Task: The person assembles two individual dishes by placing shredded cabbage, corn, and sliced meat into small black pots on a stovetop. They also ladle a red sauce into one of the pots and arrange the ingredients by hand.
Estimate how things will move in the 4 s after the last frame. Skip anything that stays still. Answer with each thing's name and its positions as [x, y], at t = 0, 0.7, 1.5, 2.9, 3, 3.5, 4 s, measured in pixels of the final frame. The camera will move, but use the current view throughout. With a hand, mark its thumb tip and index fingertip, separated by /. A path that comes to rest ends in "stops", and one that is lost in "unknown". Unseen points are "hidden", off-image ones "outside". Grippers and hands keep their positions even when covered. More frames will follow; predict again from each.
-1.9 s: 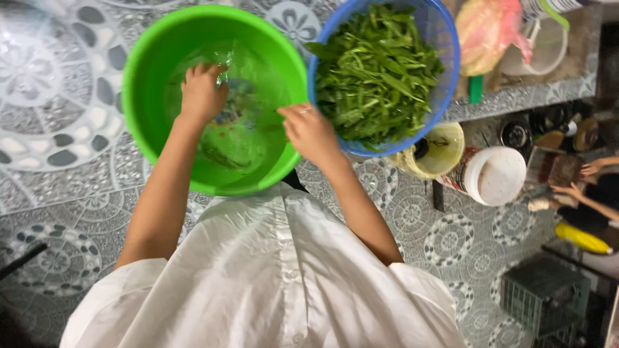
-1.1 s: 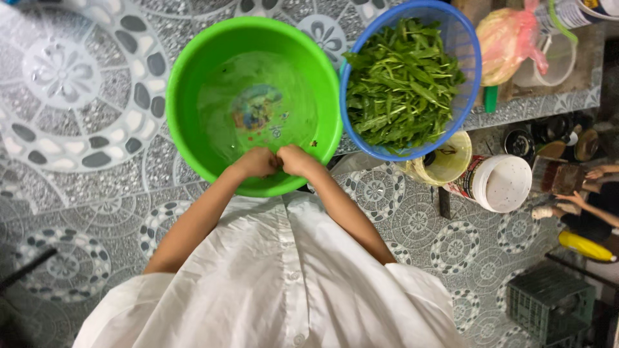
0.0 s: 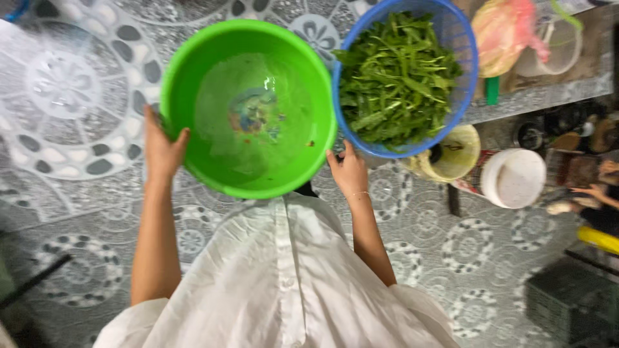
green plastic basin: [249, 109] [234, 164] [414, 239] [601, 251] [611, 239] outside [570, 142]
left hand: [187, 128]/[146, 103] [158, 177]/[155, 176] [363, 211]/[360, 210] [545, 231]/[533, 231] [551, 230]/[538, 231] [557, 195]/[546, 199] [516, 166]/[507, 167]
right hand: [329, 153]/[344, 143] [307, 182]/[314, 177] [436, 278]/[442, 277] [612, 273]/[613, 273] outside outside [595, 128]/[596, 127]

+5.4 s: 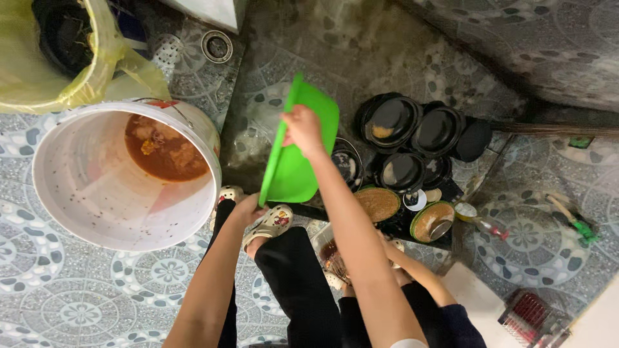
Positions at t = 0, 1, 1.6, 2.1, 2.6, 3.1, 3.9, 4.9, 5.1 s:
green plastic basin: [302, 143] [348, 241] [382, 290] [440, 307] outside [477, 321] outside [589, 334] [590, 330]
left hand: [268, 190]/[270, 193] [264, 228]/[258, 211] [214, 223]/[220, 207] [243, 233]/[242, 226] [330, 299]/[327, 278] [274, 268]/[274, 246] [187, 295]/[212, 252] [180, 334]/[219, 277] [172, 341]/[211, 280]
right hand: [282, 114]/[285, 117] [388, 254]/[389, 252] [381, 325]/[386, 308] [433, 330]/[432, 309] [432, 327]/[442, 311] [398, 334]/[398, 324] [475, 342]/[459, 322] [461, 344]/[445, 322] [461, 338]/[443, 316]

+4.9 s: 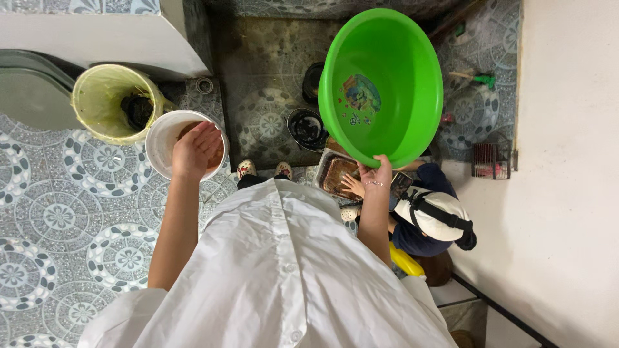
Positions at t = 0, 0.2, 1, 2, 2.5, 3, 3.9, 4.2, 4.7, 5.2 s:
green plastic basin: [380, 89] [373, 85] outside outside hidden hidden hidden hidden hidden hidden
left hand: [196, 128]/[208, 122] [195, 131]/[206, 125] [130, 181]/[136, 170] [39, 334]/[34, 325] outside outside outside outside outside outside
right hand: [377, 155]/[372, 154] [372, 149]/[367, 150] outside [18, 176]/[20, 178] outside outside outside outside outside outside

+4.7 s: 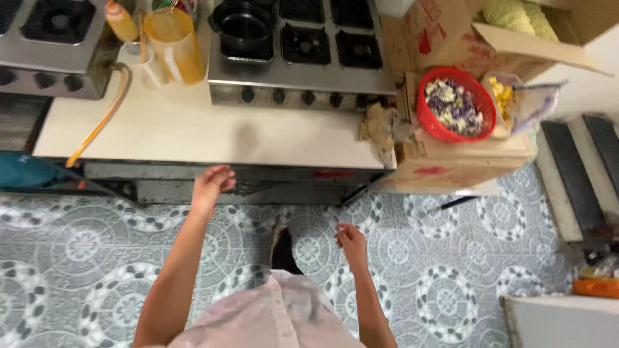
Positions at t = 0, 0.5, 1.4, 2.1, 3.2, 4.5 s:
small black pot: [243, 24] [243, 24] [250, 38] [314, 39] stops
red colander of shredded cabbage: [456, 104] [456, 104] [456, 104] [456, 104] [460, 118] [460, 124]
left hand: [223, 170]/[227, 164] [232, 101]/[236, 99] [246, 80]/[242, 80] [301, 72]/[302, 77] [330, 115]/[330, 118] [355, 122]/[352, 119]
right hand: [340, 230]/[337, 224] [302, 131]/[296, 127] [308, 147]/[303, 144] [330, 157]/[325, 155] [432, 151]/[437, 148] [454, 143]/[464, 128]

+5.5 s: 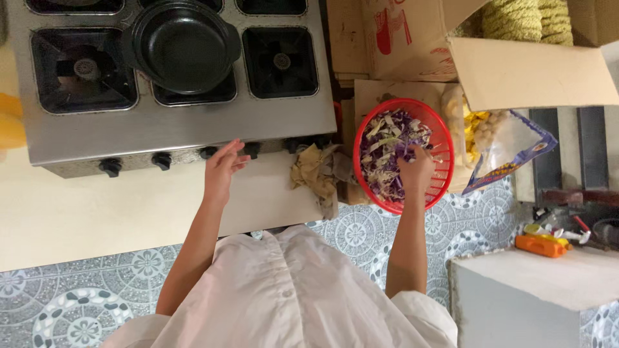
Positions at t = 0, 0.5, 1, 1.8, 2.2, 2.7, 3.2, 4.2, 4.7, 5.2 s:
handful of shredded cabbage: [406, 155] [333, 54] [165, 42] [193, 57] [187, 59] [187, 59] [187, 59] hidden hidden hidden
pinch of purple cabbage shreds: hidden hidden hidden hidden [185, 28] [361, 117] hidden hidden hidden hidden
left hand: [233, 153]/[236, 141] [192, 157]/[198, 146] [147, 167]/[153, 155] [188, 65]/[205, 42] [177, 33]/[185, 21] [357, 114]/[368, 104] [364, 158]/[354, 155] outside outside outside
right hand: [399, 159]/[409, 148] [339, 72]/[347, 52] [193, 44]/[191, 19] [312, 152]/[311, 145] [324, 187]/[322, 182] [360, 197]/[359, 194] [394, 173]/[398, 172] outside outside outside

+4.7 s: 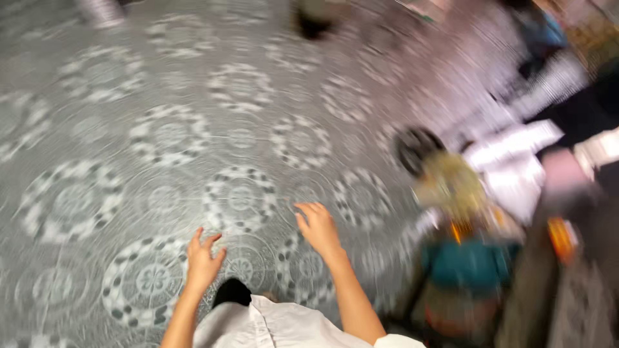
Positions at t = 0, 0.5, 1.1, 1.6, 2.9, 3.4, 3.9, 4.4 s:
left hand: [224, 250]/[218, 236] [131, 118]/[126, 118] [44, 56]/[45, 62] outside outside outside outside outside
right hand: [298, 216]/[298, 206] [228, 108]/[226, 102] outside outside outside outside outside outside

